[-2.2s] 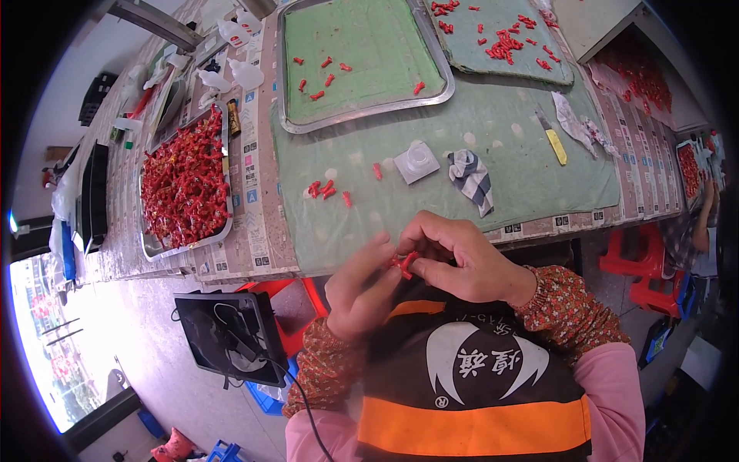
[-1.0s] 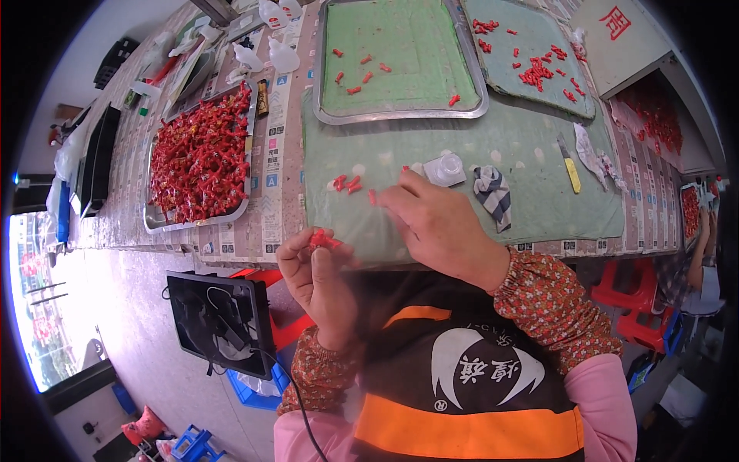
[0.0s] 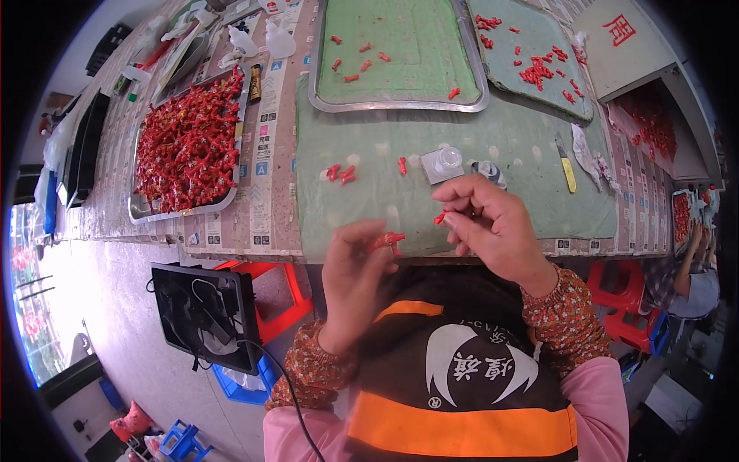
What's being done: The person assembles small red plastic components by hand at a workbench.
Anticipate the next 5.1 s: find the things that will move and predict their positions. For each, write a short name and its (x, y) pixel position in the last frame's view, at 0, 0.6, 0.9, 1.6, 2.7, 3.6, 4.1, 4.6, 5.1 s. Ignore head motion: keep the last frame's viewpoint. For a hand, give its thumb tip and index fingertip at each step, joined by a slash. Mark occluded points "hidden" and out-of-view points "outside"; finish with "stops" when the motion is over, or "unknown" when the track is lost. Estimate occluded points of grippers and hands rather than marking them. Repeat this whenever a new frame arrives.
red and gold plastic figurine: (387, 241) (412, 240) (414, 237) (412, 233) (422, 233) (424, 238) stops
small red plastic leg piece: (440, 217) (468, 163) (463, 158) (460, 160) (464, 197) (443, 234) (442, 238) hidden hidden
left hand: (386, 251)/(377, 225) (410, 250)/(409, 227) (413, 243)/(412, 224) (410, 237)/(411, 220) (418, 234)/(420, 214) (413, 236)/(423, 220) (419, 238)/(427, 225) (421, 237)/(428, 228) (424, 238)/(431, 231)
right hand: (451, 215)/(444, 205) (476, 169)/(482, 161) (472, 164)/(478, 157) (469, 169)/(478, 161) (477, 190)/(479, 189) (455, 236)/(459, 227) (455, 239)/(457, 232) (458, 242)/(457, 234) (457, 247)/(455, 240)

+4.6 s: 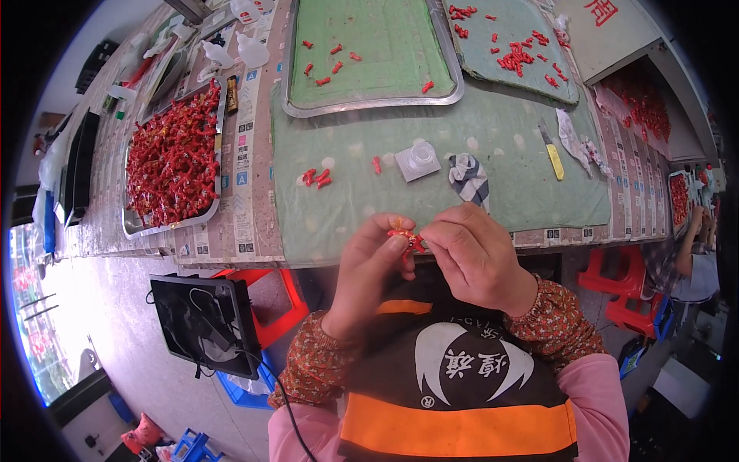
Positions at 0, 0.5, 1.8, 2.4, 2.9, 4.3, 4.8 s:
red and gold plastic figurine: (405, 238) (404, 239) (401, 237) (403, 243) (403, 264) (406, 276) (415, 281)
small red plastic leg piece: hidden hidden (435, 221) (428, 239) (424, 264) hidden hidden
left hand: (399, 236)/(408, 226) (403, 236)/(410, 229) (392, 234)/(400, 203) (387, 241)/(402, 220) (388, 265)/(401, 241) (405, 283)/(411, 265) (414, 288)/(421, 276)
right hand: (437, 239)/(433, 231) (436, 244)/(432, 237) (448, 223)/(445, 214) (442, 242)/(439, 229) (441, 264)/(441, 256) (435, 286)/(425, 276) (437, 303)/(426, 285)

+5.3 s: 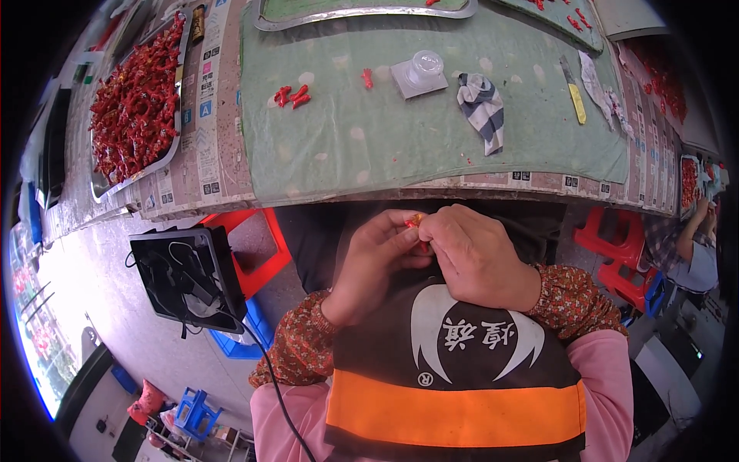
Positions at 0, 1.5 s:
left hand: (413, 229)/(421, 221) (399, 215)/(426, 212)
right hand: (439, 239)/(431, 234) (444, 230)/(438, 211)

